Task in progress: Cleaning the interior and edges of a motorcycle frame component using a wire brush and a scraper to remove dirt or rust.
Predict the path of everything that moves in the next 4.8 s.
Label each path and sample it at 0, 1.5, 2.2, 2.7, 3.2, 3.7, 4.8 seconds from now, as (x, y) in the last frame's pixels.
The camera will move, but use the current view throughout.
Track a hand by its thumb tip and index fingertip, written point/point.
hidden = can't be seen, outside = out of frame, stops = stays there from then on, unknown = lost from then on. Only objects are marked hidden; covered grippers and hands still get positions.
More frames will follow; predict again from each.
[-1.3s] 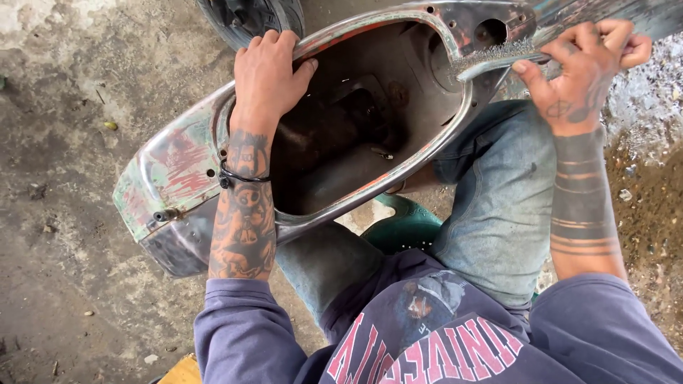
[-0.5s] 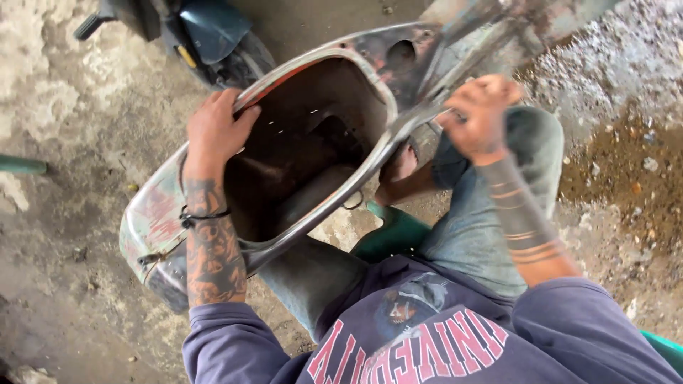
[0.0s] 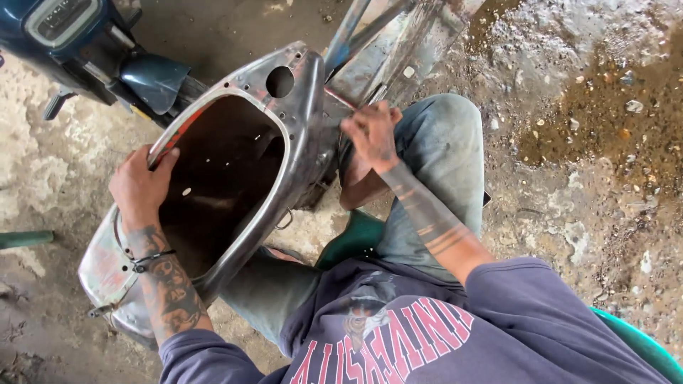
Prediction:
stripped metal scooter frame: (267, 160) (270, 151) stops
wire brush with red handle: (347, 126) (345, 102) (321, 140) (316, 133) (311, 138) (307, 150) (317, 142)
left hand: (174, 150)/(157, 158) (291, 189)/(266, 181) (291, 188)/(266, 188) (291, 188)/(267, 190) (291, 188)/(267, 189) (291, 188)/(267, 188) (290, 180)/(267, 197)
right hand: (341, 129)/(353, 139) (346, 112)/(355, 130) (318, 141)/(330, 143) (318, 137)/(328, 147) (315, 143)/(326, 153) (310, 150)/(324, 161) (319, 153)/(333, 156)

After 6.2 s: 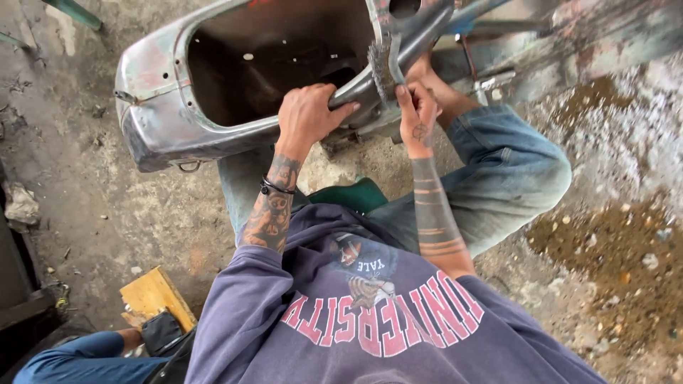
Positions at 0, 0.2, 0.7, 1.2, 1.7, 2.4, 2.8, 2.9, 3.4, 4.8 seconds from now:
wire brush with red handle: (397, 77) (398, 78) (405, 74) (425, 61) (409, 92) (404, 88) (404, 88) (431, 71) (427, 77) (444, 62)
left hand: (354, 109)/(334, 98) (355, 112)/(335, 100) (358, 104)/(323, 111) (358, 104)/(328, 107) (358, 105)/(326, 109) (355, 113)/(332, 102) stops
right hand: (404, 81)/(399, 102) (402, 87)/(398, 103) (410, 80)/(413, 86) (428, 72)/(439, 71) (416, 94)/(426, 97) (410, 86)/(421, 89) (409, 88)/(420, 89) (427, 77)/(434, 80) (426, 81)/(439, 83) (440, 68)/(448, 75)

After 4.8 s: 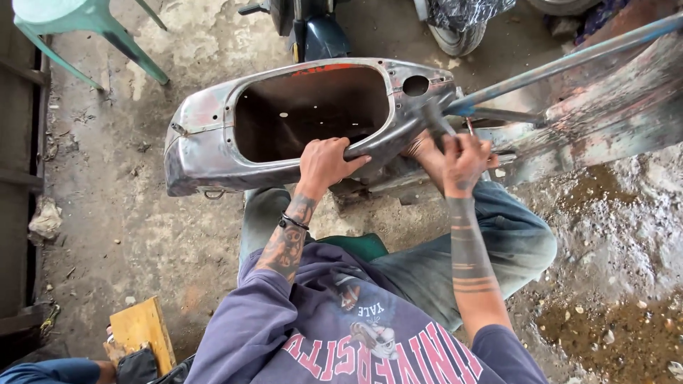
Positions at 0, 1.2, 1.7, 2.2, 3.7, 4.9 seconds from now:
wire brush with red handle: (446, 129) (434, 127) (411, 148) (444, 124) (447, 126) (439, 130)
right hand: (442, 133)/(449, 140) (435, 136)/(440, 143) (418, 146)/(428, 149) (439, 135)/(445, 141) (441, 136)/(448, 142) (435, 140)/(444, 144)

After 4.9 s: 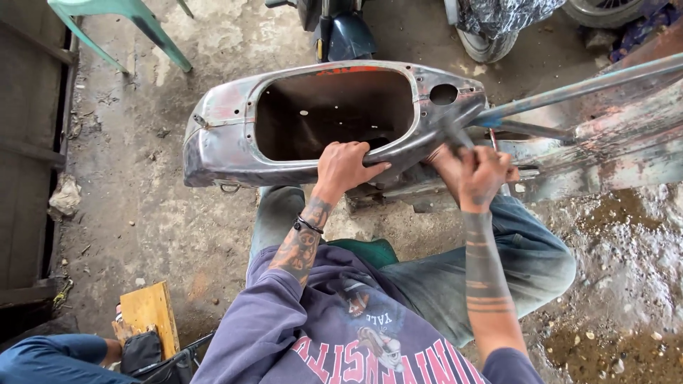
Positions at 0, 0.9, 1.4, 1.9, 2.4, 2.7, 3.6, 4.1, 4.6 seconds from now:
wire brush with red handle: (463, 141) (447, 154) (479, 134) (473, 133) (461, 138) (475, 118) (476, 70) (473, 73) (453, 82)
right hand: (459, 150)/(467, 155) (451, 155)/(462, 161) (471, 143)/(476, 153) (466, 143)/(471, 147) (467, 135)/(476, 143) (481, 120)/(494, 129) (462, 80)/(482, 86) (456, 83)/(475, 91) (449, 90)/(469, 93)

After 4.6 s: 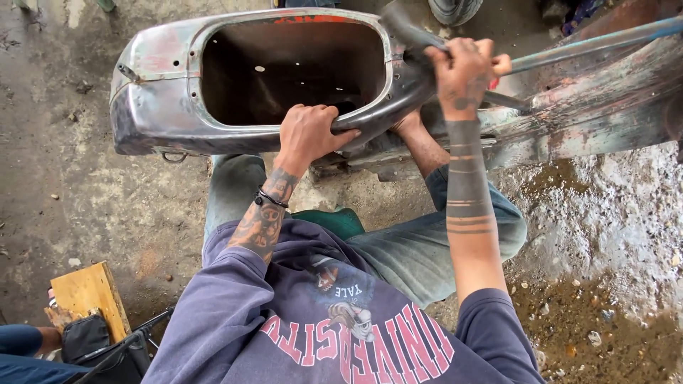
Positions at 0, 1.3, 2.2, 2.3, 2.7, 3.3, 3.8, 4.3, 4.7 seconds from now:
wire brush with red handle: (429, 43) (437, 41) (443, 92) (448, 95) (459, 100) (452, 104) (439, 117) (456, 114) (445, 99)
left hand: (358, 130)/(325, 130) (360, 129)/(327, 130) (356, 135)/(337, 118) stops
right hand: (426, 51)/(444, 56) (437, 47)/(456, 57) (449, 91)/(459, 106) (449, 99)/(457, 111) (449, 109)/(452, 117) (442, 115)/(446, 125) (433, 121)/(442, 131) (444, 123)/(450, 137) (435, 106)/(432, 116)

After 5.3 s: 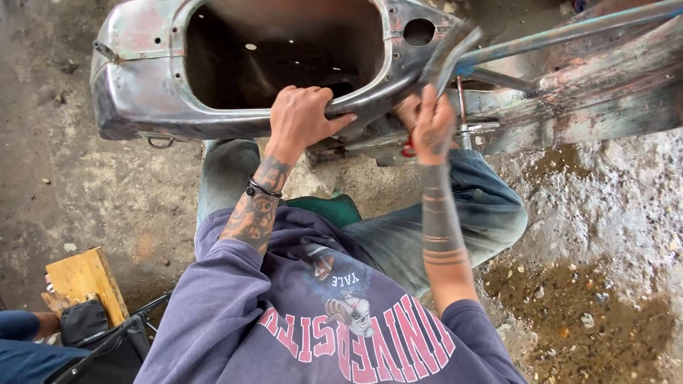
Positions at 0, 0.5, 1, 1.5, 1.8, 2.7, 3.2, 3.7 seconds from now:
stripped metal scooter frame: (370, 62) (369, 65) (370, 64) (368, 63) (367, 63) (369, 61) (368, 51) (369, 42)
wire brush with red handle: (438, 83) (434, 97) (440, 90) (447, 83) (431, 99) (425, 99) (425, 94) (433, 81)
left hand: (349, 122)/(328, 106) (347, 122)/(326, 106) (352, 117)/(320, 112) (347, 123)/(326, 106) (347, 124)/(325, 108) (348, 122)/(326, 105) (348, 114)/(326, 96) (347, 108)/(326, 91)
right hand: (425, 94)/(416, 110) (424, 103)/(412, 118) (431, 94)/(421, 114) (434, 87)/(423, 105) (423, 104)/(413, 119) (416, 103)/(407, 120) (416, 95)/(408, 110) (420, 85)/(413, 101)

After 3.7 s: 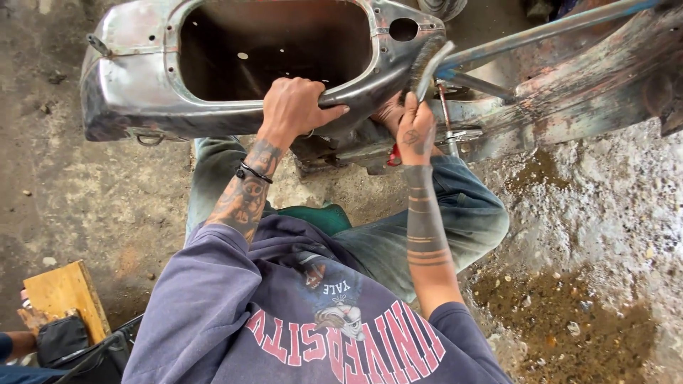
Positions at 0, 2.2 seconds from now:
stripped metal scooter frame: (359, 55) (346, 102)

